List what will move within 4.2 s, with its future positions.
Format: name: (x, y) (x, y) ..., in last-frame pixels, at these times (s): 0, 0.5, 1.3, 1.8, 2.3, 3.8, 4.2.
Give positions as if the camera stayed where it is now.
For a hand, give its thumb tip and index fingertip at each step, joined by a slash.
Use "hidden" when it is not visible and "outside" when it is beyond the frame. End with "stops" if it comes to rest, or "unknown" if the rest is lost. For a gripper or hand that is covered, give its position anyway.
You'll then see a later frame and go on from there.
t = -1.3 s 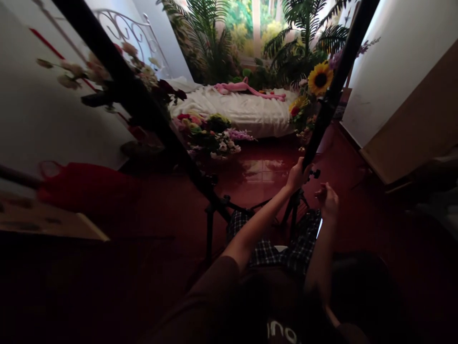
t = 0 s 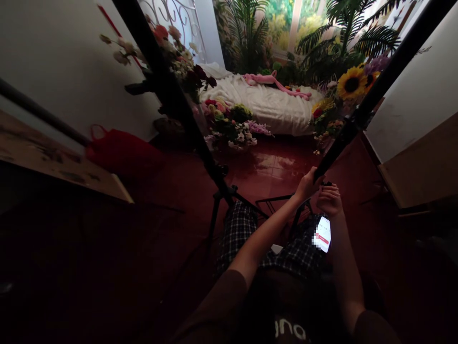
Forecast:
right hand: (329, 184)/(334, 193) (327, 180)/(332, 191) (324, 190)/(324, 184) (338, 139)/(368, 106) (322, 145)/(336, 136) (329, 175)/(324, 177) (329, 180)/(323, 183)

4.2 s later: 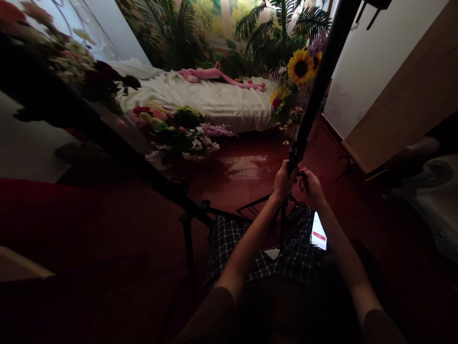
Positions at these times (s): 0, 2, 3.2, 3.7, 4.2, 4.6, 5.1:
black tripod light stand: (140, 167) hidden (106, 151) (107, 152) (102, 157) (116, 153) (119, 150)
black tripod light stand: (300, 141) (245, 194) stops
right hand: (305, 168)/(299, 173) (181, 176)/(180, 194) outside (98, 177)/(101, 152) (145, 186)/(150, 170) (175, 190)/(182, 182) (186, 186)/(183, 184)

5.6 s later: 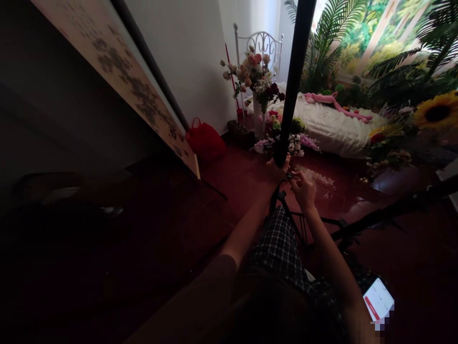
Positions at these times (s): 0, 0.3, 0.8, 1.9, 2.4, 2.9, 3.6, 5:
black tripod light stand: (285, 136) (285, 134) (282, 146) (282, 150) stops
black tripod light stand: (383, 214) (383, 214) (383, 214) (417, 195) (416, 195) (422, 193) (427, 194) (419, 193)
left hand: (289, 154)/(288, 155) (289, 155)/(286, 156) (285, 193)/(278, 183) (397, 213)/(390, 207) (394, 211)/(389, 206) (394, 212)/(390, 206) (399, 215)/(391, 208) (395, 213)/(390, 207)
right hand: (289, 177)/(292, 176) (290, 176)/(292, 178) (358, 216)/(356, 214) (417, 236)/(386, 231) (406, 222)/(396, 225) (407, 220)/(412, 215) (426, 160)/(419, 170) (411, 218)/(401, 213)

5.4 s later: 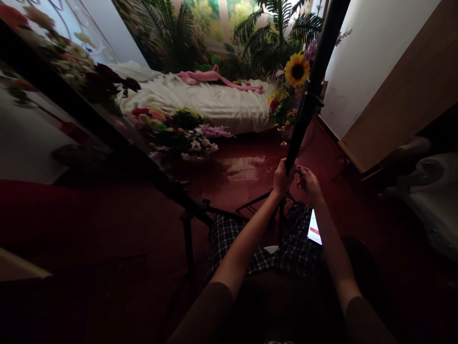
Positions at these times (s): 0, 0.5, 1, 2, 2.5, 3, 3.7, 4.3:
black tripod light stand: (139, 161) (139, 161) (139, 161) (139, 161) (130, 155) (125, 151) (109, 154) (108, 156)
black tripod light stand: (296, 141) (295, 144) (295, 142) (294, 151) (279, 173) stops
left hand: (294, 164)/(290, 161) (294, 164)/(290, 162) (294, 164)/(289, 163) (153, 188)/(150, 189) (156, 178)/(163, 175) (160, 179)/(164, 175) (123, 149)/(138, 146) (110, 127)/(124, 127)
right hand: (300, 167)/(297, 167) (300, 173)/(297, 170) (301, 165)/(299, 177) (303, 165)/(294, 180) (209, 182)/(215, 199) (169, 191)/(186, 191) (178, 192)/(186, 188) (174, 188)/(182, 184)

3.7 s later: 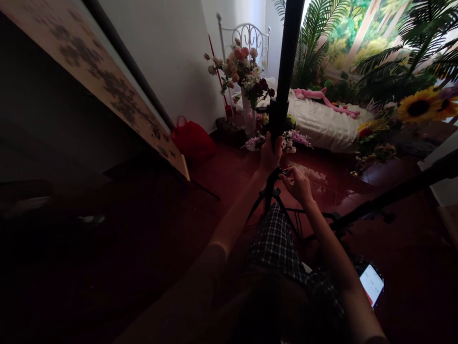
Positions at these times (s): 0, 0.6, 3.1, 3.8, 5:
black tripod light stand: (372, 204) (372, 204) (413, 179) (409, 181) (403, 184)
left hand: (280, 138)/(281, 138) (284, 124)/(284, 125) (387, 203)/(381, 198) (387, 204)/(382, 197) (382, 200)/(376, 197)
right hand: (282, 176)/(285, 176) (282, 172)/(284, 171) (386, 222)/(373, 225) (383, 223)/(372, 224) (385, 219)/(389, 214)

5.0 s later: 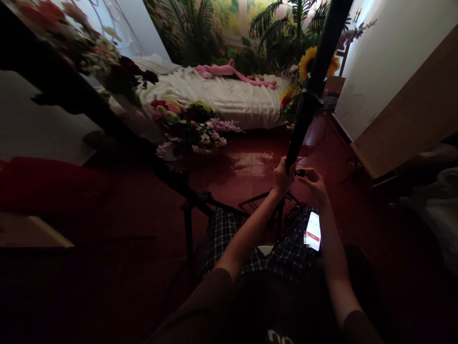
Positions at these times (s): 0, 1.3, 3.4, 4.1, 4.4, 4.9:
left hand: (294, 163)/(291, 161) (295, 162)/(291, 161) (299, 150)/(293, 142) (296, 150)/(294, 147) (296, 151)/(294, 147) (296, 156)/(293, 149)
right hand: (298, 179)/(301, 172) (301, 168)/(297, 180) (288, 139)/(296, 119) (299, 151)/(298, 150) (299, 157)/(298, 157) (298, 158)/(301, 158)

